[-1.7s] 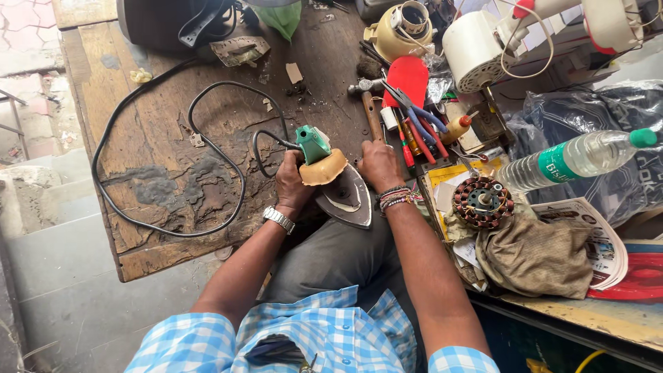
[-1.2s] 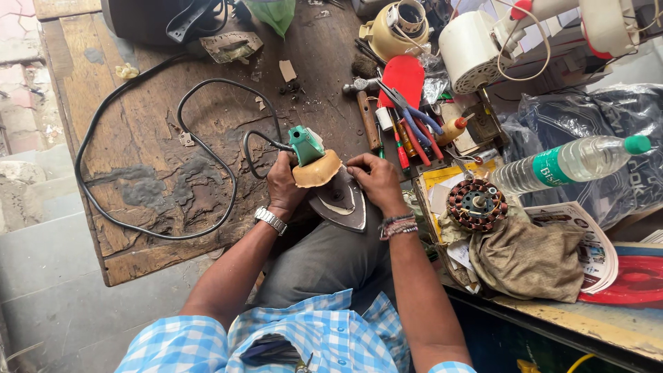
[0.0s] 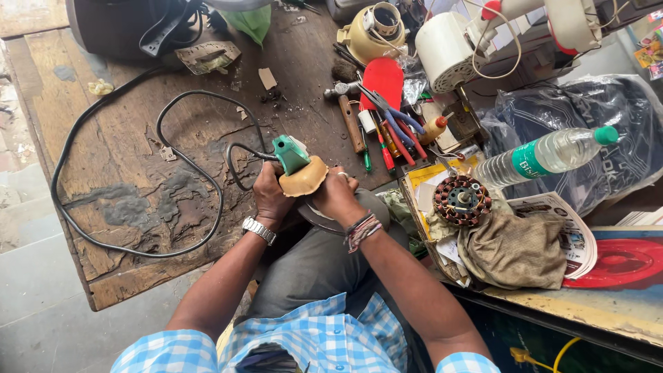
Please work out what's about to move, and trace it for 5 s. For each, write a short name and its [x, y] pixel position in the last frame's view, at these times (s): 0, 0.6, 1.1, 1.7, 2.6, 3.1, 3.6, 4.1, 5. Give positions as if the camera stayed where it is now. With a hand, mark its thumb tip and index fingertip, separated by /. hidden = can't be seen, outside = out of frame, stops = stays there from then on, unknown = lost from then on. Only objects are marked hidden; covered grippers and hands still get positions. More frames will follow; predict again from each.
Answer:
right hand: [311, 189]/[310, 177] [296, 189]/[307, 168] [289, 188]/[308, 165] [293, 188]/[305, 168] [295, 188]/[295, 176] [289, 190]/[291, 177] [294, 192]/[289, 179] [297, 195]/[293, 193] [298, 187]/[298, 179]

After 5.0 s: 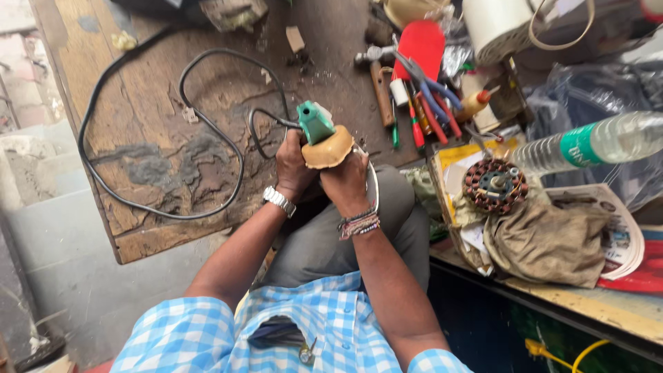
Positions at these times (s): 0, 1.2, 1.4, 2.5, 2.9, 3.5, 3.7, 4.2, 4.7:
right hand: [320, 164]/[321, 156] [316, 163]/[319, 149] [315, 163]/[317, 149] [326, 159]/[333, 141] [359, 148]/[368, 136] [331, 133]/[332, 121] [329, 133]/[330, 122] [331, 137]/[330, 124] [331, 141]/[332, 130]

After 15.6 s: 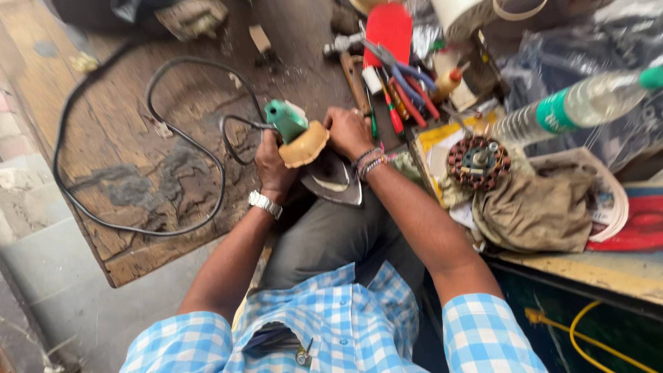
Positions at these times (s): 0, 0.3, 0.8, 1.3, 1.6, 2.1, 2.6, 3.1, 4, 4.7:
right hand: [316, 131]/[327, 130] [322, 131]/[328, 127] [345, 140]/[327, 135] [336, 131]/[341, 132] [330, 129]/[336, 129] [324, 127]/[331, 126] [328, 130]/[333, 131] [328, 133]/[327, 130] [327, 135]/[324, 129] [334, 136]/[334, 131]

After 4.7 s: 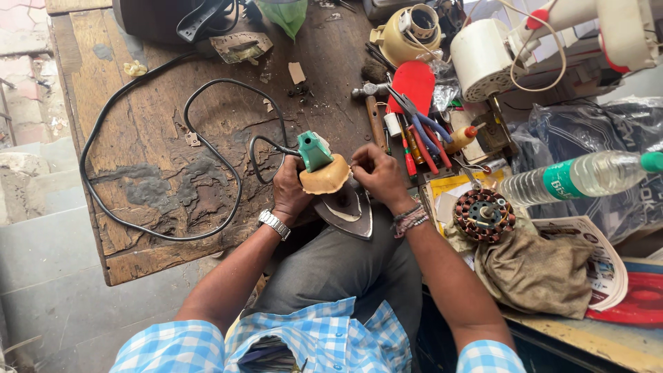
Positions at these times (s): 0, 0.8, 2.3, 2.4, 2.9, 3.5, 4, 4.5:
left hand: [320, 175]/[301, 165] [320, 168]/[290, 137] [315, 161]/[292, 136] [314, 161]/[292, 136] [316, 162]/[291, 136] [315, 163]/[292, 137] [318, 163]/[293, 136] [319, 159]/[294, 129]
right hand: [355, 167]/[356, 162] [349, 161]/[346, 142] [327, 157]/[329, 147] [328, 157]/[331, 148] [327, 158]/[330, 149] [327, 159]/[331, 150] [325, 158]/[334, 151] [332, 156]/[336, 142]

